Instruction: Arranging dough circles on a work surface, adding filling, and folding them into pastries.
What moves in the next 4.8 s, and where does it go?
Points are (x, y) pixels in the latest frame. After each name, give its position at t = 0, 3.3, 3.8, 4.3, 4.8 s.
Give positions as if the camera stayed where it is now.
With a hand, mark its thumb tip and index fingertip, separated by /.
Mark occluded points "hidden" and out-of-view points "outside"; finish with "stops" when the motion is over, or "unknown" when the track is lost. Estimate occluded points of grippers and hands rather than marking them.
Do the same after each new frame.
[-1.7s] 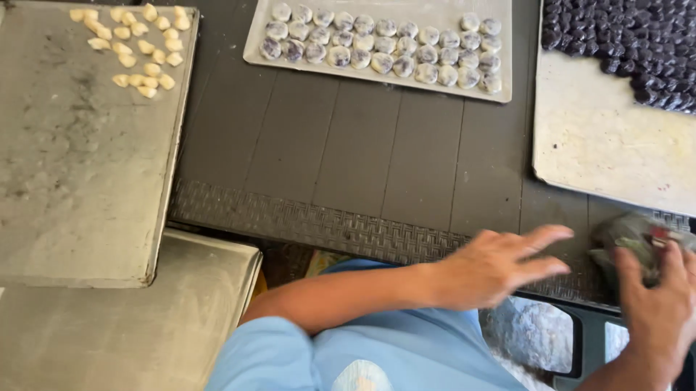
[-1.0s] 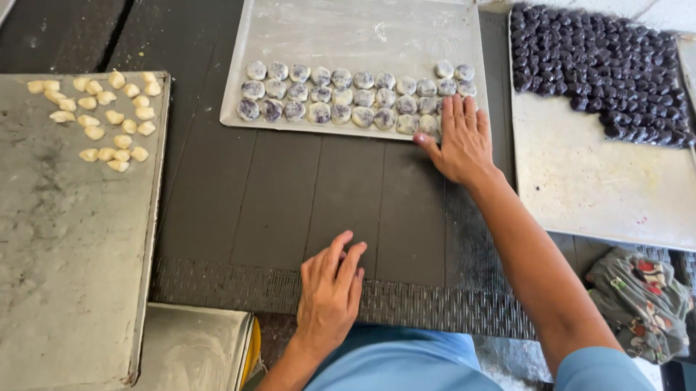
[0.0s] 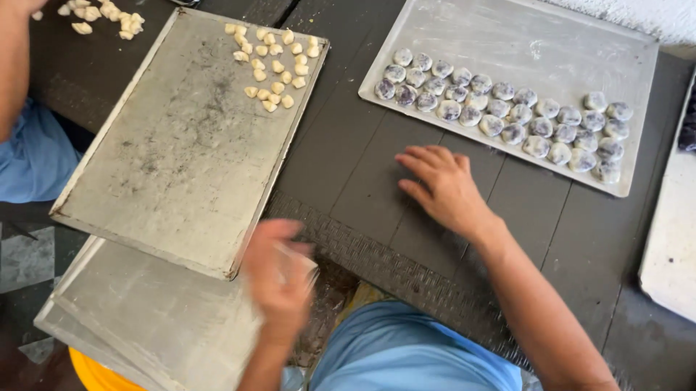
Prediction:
large worn metal baking tray: (194, 141) hidden hidden (378, 63) (319, 99)
right hand: (403, 182)/(400, 155) (508, 215)/(497, 207) (548, 187)/(596, 140) (534, 203)/(532, 168) (517, 200)/(523, 200)

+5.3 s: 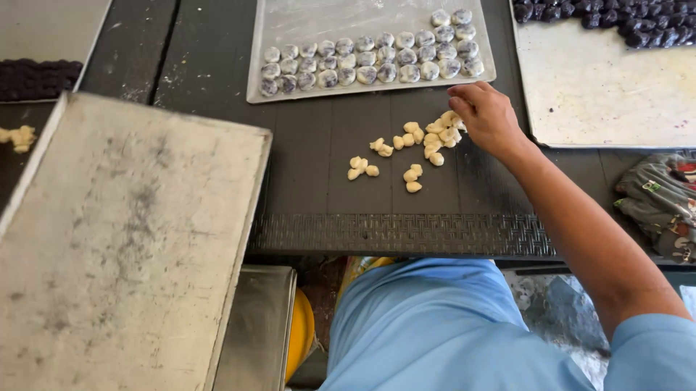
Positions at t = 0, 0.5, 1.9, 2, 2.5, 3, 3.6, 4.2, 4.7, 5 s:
pale dough piece: hidden hidden hidden hidden (378, 174) (414, 202) stops
pale dough piece: hidden hidden hidden hidden hidden hidden (356, 169) (377, 153) (368, 193) (365, 201)
pale dough piece: hidden hidden hidden hidden hidden hidden hidden (368, 159) (347, 162) (345, 172)
right hand: (454, 101)/(451, 91) (436, 161)/(412, 151) (498, 140)/(488, 121) (480, 143)/(467, 128) (411, 167)/(419, 165) (429, 146)/(425, 139) (367, 165)/(365, 156) (386, 151)/(383, 141) (365, 174)/(356, 160) (351, 154)/(340, 145)

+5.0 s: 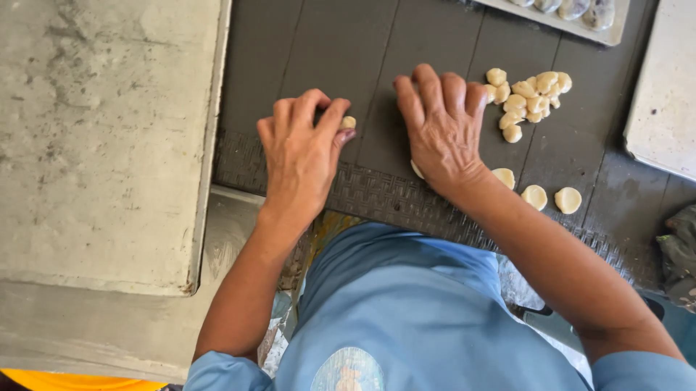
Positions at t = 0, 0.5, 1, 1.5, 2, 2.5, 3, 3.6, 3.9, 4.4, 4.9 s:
pale dough piece: (403, 120) (391, 144) (386, 160) (394, 160) (400, 159) stops
pale dough piece: (347, 123) (348, 137) (357, 150) (348, 150) stops
pale dough piece: hidden hidden hidden hidden (445, 92) (308, 128) (274, 124) (317, 135) stops
pale dough piece: hidden hidden hidden hidden hidden hidden hidden (516, 129) (538, 136) (586, 164) (570, 167)
pale dough piece: hidden hidden hidden hidden hidden hidden hidden hidden (503, 124) (551, 157) (547, 158)
left hand: (348, 131)/(346, 113) (343, 140)/(341, 124) (346, 146)/(356, 137) (314, 107)/(317, 92) (405, 82)/(411, 73) (268, 125)/(275, 115) (246, 127)/(235, 89) (474, 132)/(488, 123) (505, 135)/(513, 117) (554, 155)/(565, 152) (553, 143)/(566, 155)
right hand: (419, 96)/(408, 77) (395, 139)/(396, 130) (377, 91)/(369, 65) (349, 84)/(346, 62) (442, 95)/(453, 91) (321, 84)/(303, 75) (241, 52)/(224, 24) (505, 134)/(527, 130) (538, 138)/(552, 134) (596, 161)/(602, 156) (612, 108)/(613, 96)

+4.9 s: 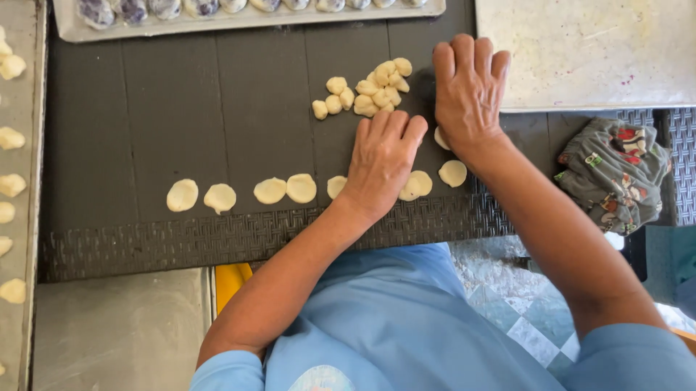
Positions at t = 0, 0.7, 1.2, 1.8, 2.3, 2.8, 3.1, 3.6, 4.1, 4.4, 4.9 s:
pale dough piece: hidden hidden hidden (339, 95) (327, 111) (313, 156) (319, 153) (329, 148) stops
pale dough piece: hidden hidden hidden (318, 109) (261, 123) (274, 152) hidden hidden hidden hidden hidden
pale dough piece: hidden hidden hidden hidden hidden hidden hidden hidden (254, 148) (252, 156) (240, 157)
pale dough piece: hidden hidden hidden hidden hidden hidden hidden hidden (200, 149) (205, 161) (213, 165)
left hand: (401, 127)/(413, 136) (401, 177)/(413, 190) (406, 177)/(406, 192) (334, 120)/(311, 107) (271, 125)/(269, 117) (271, 159)/(282, 127) (202, 138)/(195, 112) (321, 100)/(325, 99) (194, 150)/(194, 144) (192, 167)/(199, 134) (98, 144)/(76, 108)
right hand: (456, 69)/(448, 60) (462, 67)/(465, 47) (467, 106)/(464, 76) (356, 84)/(348, 76) (342, 99)/(349, 97) (312, 69)/(281, 44) (274, 83)/(245, 66) (349, 94)/(343, 78) (265, 138)/(257, 134) (223, 82)/(209, 70) (164, 111)/(155, 97)

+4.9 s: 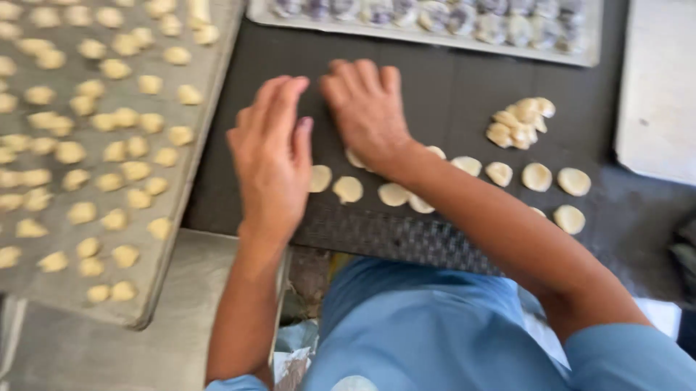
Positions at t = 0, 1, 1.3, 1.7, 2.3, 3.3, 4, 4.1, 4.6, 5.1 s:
pale dough piece: (389, 157) (378, 152) (385, 147) (375, 146) hidden (377, 153) (386, 153) (388, 153) (382, 165) (384, 162)
pale dough piece: (355, 159) (353, 145) (335, 138) (344, 141) hidden (345, 139) (352, 143) (353, 143) (346, 149) (336, 154)
left hand: (302, 121)/(304, 88) (340, 143)/(339, 141) (318, 133)/(314, 131) (324, 138)/(333, 123) (345, 136)/(347, 142) (353, 148)/(345, 120) (357, 149)/(353, 143) (352, 149)/(352, 144) (339, 157)/(341, 132) (266, 159)/(265, 136)
right hand: (332, 102)/(327, 88) (394, 153)/(395, 137) (403, 149)/(407, 132) (384, 136)/(382, 122) (365, 133)/(376, 138) (376, 154)/(376, 148) (376, 153)/(374, 143) (382, 149)/(379, 141) (360, 100)/(353, 84) (313, 86)/(307, 63)

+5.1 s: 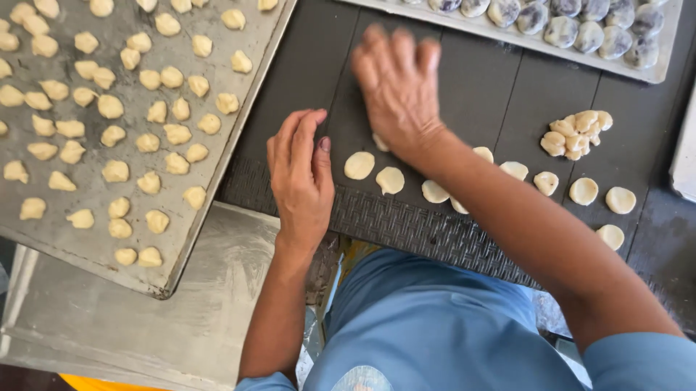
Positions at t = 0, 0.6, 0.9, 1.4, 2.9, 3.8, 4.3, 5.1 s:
pale dough piece: hidden hidden hidden hidden (640, 103) (451, 106) (410, 109) (449, 111)
pale dough piece: hidden hidden hidden (546, 86) (475, 121) stops
left hand: (320, 137)/(324, 113) (447, 129)/(471, 113) (594, 124)/(605, 111) (566, 80)/(583, 75) (565, 134)/(561, 122) (415, 108)/(424, 93) (364, 87)/(376, 50) (573, 127)/(584, 124)
right hand: (370, 67)/(371, 41) (562, 95)/(561, 89) (624, 117)/(620, 105) (608, 114)/(621, 100) (639, 112)/(654, 103) (460, 65)/(461, 58) (407, 37)/(406, 10) (620, 140)/(631, 130)

